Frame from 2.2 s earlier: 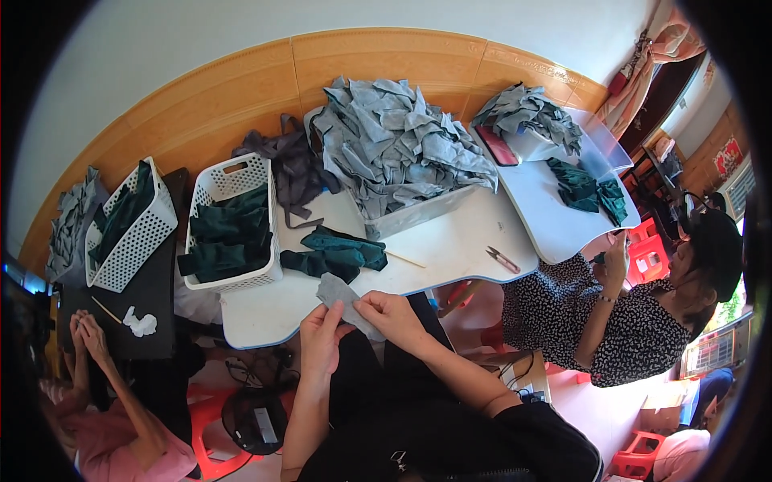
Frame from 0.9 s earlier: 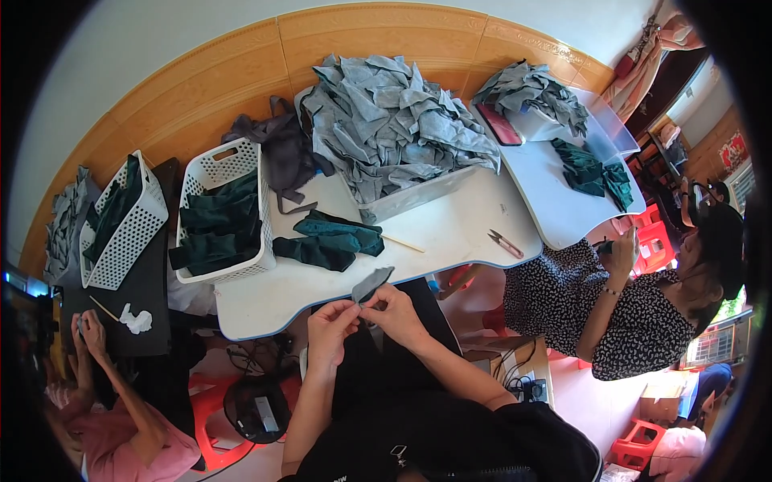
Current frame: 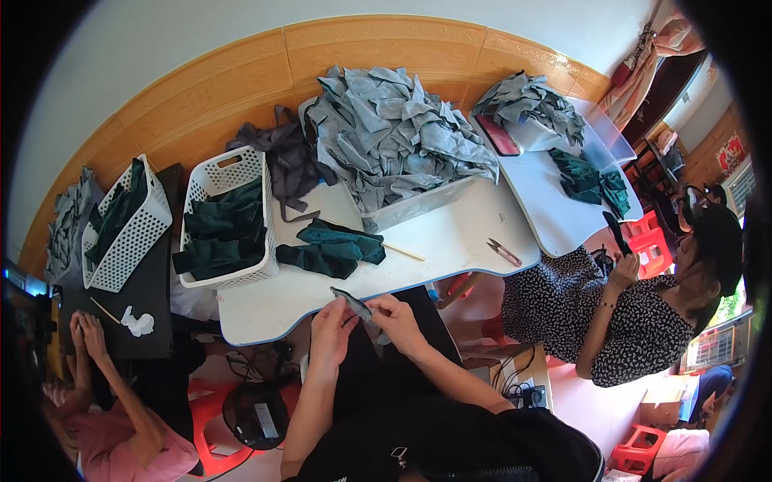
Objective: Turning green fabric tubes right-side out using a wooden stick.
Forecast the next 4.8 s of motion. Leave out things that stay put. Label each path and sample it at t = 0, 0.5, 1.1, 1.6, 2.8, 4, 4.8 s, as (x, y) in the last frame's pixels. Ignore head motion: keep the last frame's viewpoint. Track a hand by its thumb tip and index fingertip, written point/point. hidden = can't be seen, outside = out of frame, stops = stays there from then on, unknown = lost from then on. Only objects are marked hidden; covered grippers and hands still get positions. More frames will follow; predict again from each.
green fabric tube with gray lining: (359, 310) (365, 324) (374, 317) (367, 346) (333, 294) (347, 313) (332, 315)
left hand: (344, 300)/(349, 299) (369, 317)/(375, 317) (365, 309)/(365, 322) (355, 320)/(363, 315) (335, 312)/(334, 306) (349, 307)/(350, 302) (326, 309)/(342, 317)
right hand: (371, 315)/(364, 307) (371, 317)/(363, 309) (372, 315)/(371, 309) (394, 313)/(381, 338) (362, 289)/(363, 271) (357, 315)/(355, 305) (343, 317)/(337, 313)

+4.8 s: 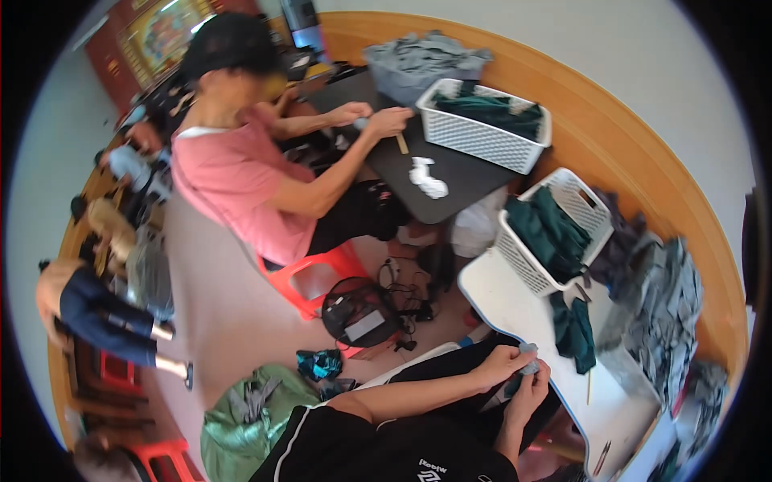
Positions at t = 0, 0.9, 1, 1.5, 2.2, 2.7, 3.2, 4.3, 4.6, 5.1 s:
green fabric tube with gray lining: (527, 359) (525, 365) (530, 365) (541, 369) (499, 389) (506, 373) (530, 363) (516, 321) (520, 316) (519, 313)
wooden stick: (589, 387) (589, 387) (589, 387) (589, 387) (589, 387) (589, 387) (589, 387) (580, 417) (526, 367) (520, 364)
left hand: (534, 352)/(527, 368) (531, 379)/(528, 386) (534, 374)/(530, 383) (538, 375)/(539, 379) (526, 379)/(511, 379) (504, 352)/(510, 347) (515, 320)/(521, 314) (516, 307)/(522, 303) (518, 307)/(526, 298) (519, 307)/(525, 298)
right hand: (528, 368)/(529, 362) (530, 381)/(539, 370) (532, 382)/(539, 370) (536, 377)/(545, 370) (506, 392)/(501, 400) (551, 397)/(535, 379) (548, 392)/(561, 369) (557, 444)/(559, 435) (530, 415)/(534, 397) (527, 410)/(531, 394)

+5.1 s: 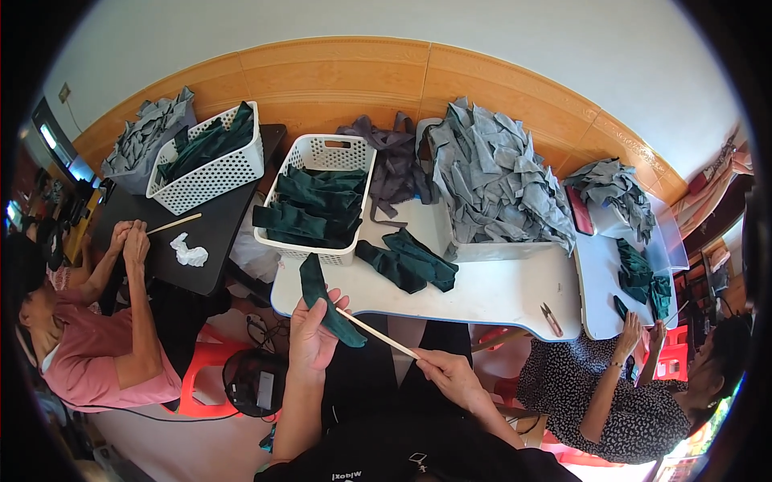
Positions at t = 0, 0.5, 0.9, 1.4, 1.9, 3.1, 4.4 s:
green fabric tube with gray lining: (327, 305) (331, 306) (335, 311) (335, 311) (367, 320) (359, 326) (363, 320)
wooden stick: (379, 334) (381, 337) (381, 336) (379, 339) (394, 345) (384, 349) (384, 348)
left hand: (321, 302)/(323, 287) (327, 303)/(330, 292) (326, 305)/(332, 295) (326, 307)/(333, 295) (378, 330)/(380, 317) (342, 303)/(349, 292) (349, 301)/(355, 290)
right hand: (420, 363)/(412, 348) (423, 366)/(415, 353) (422, 366)/(414, 352) (420, 369)/(411, 353) (410, 364)/(401, 351) (399, 369)/(386, 364) (397, 367)/(381, 363)

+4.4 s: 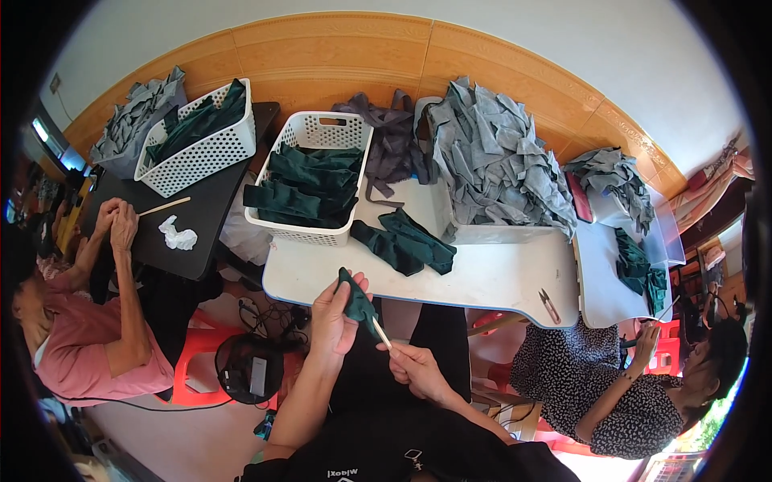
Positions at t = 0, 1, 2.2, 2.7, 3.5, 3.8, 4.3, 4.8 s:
green fabric tube with gray lining: (358, 304) (358, 303) (350, 299) (356, 302) (348, 311) (352, 307) (354, 301) (418, 242)
wooden stick: (380, 333) (377, 334) (377, 331) (375, 333) (374, 334) (384, 331) (388, 324) (430, 340)
left hand: (344, 284)/(350, 272) (344, 280)/(355, 270) (329, 267)/(342, 259) (339, 275)/(351, 274) (342, 270)/(353, 272) (354, 273)/(363, 274) (360, 268)/(365, 265) (472, 271)/(480, 258)
right hand: (394, 352)/(377, 349) (390, 352)/(373, 348) (392, 351)/(376, 345) (387, 353)/(370, 347) (387, 358)/(370, 350) (396, 353)/(379, 346) (402, 349)/(387, 341) (441, 369)/(435, 371)

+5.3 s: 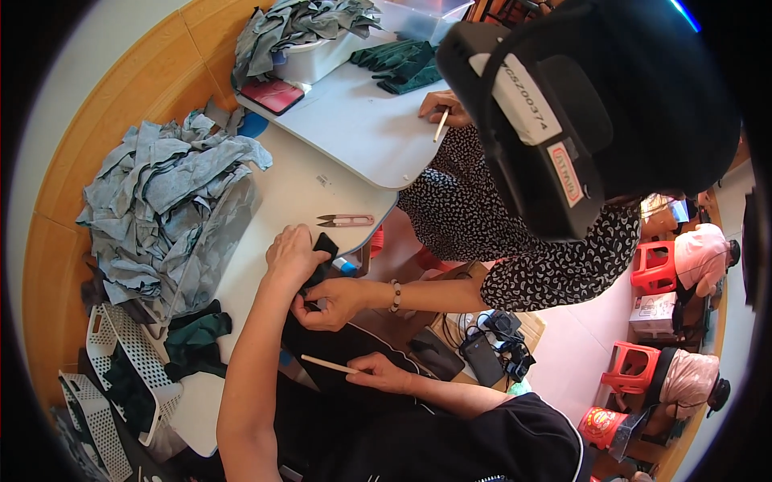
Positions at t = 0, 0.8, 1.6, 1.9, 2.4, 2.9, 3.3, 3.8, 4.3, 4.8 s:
wooden stick: (332, 365) (305, 246) (281, 257) (284, 251) (280, 261) (277, 248) (245, 249) (265, 349) (279, 352) (291, 365)
dark green fabric tube: (318, 261) (271, 318) (275, 342) (280, 347) (284, 350) (265, 342) (256, 347) (212, 359) (216, 356) (238, 368)
left hand: (323, 253)/(305, 245) (274, 320)/(271, 308) (265, 322)/(256, 308) (243, 315)/(254, 300) (266, 320)/(273, 302) (250, 334)/(242, 328) (255, 336)/(261, 323) (205, 354)/(194, 330) (216, 351)/(206, 330) (220, 355)/(218, 326)
right hand: (347, 379)/(362, 382) (294, 320)/(285, 305) (279, 329)/(269, 324) (281, 324)/(268, 322) (278, 327)/(271, 325) (277, 323)/(266, 312) (277, 303)/(268, 293) (322, 362)/(309, 347) (331, 361)/(317, 348) (320, 377)/(303, 367)

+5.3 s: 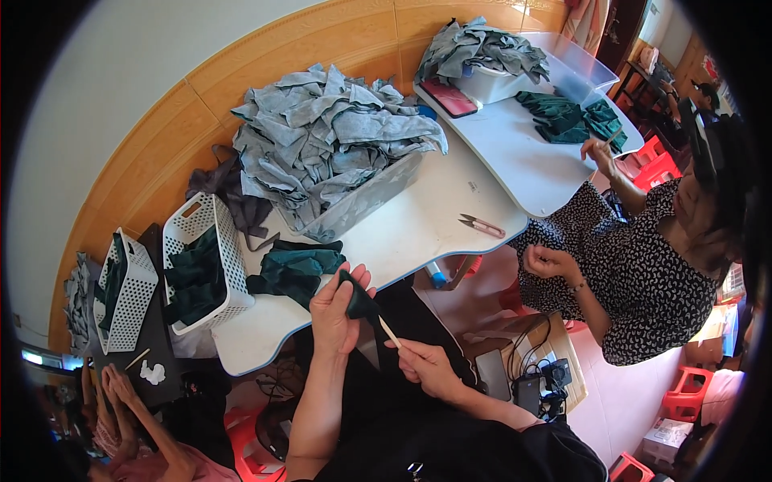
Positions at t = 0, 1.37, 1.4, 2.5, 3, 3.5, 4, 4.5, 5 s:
wooden stick: (388, 331) (390, 324) (388, 323) (448, 295) (497, 251) (501, 252) (497, 225) (515, 224) (493, 266)
dark green fabric tube: (359, 301) (358, 295) (355, 294) (375, 274) (445, 272) (456, 270) (446, 237) (462, 223) (600, 160)
left hand: (347, 282)/(347, 264) (343, 279)/(350, 274) (341, 277)/(348, 272) (366, 251)/(367, 243) (402, 219)/(404, 217) (425, 248)/(425, 240) (413, 209)/(409, 197) (394, 185)/(387, 176) (417, 266)/(420, 260)
right hand: (401, 351)/(385, 343) (405, 345)/(394, 328) (405, 343)/(394, 327) (442, 325)/(444, 314) (470, 293)/(469, 285) (475, 288)/(476, 278) (477, 262)/(463, 253) (469, 252)/(481, 231) (469, 297)/(460, 289)

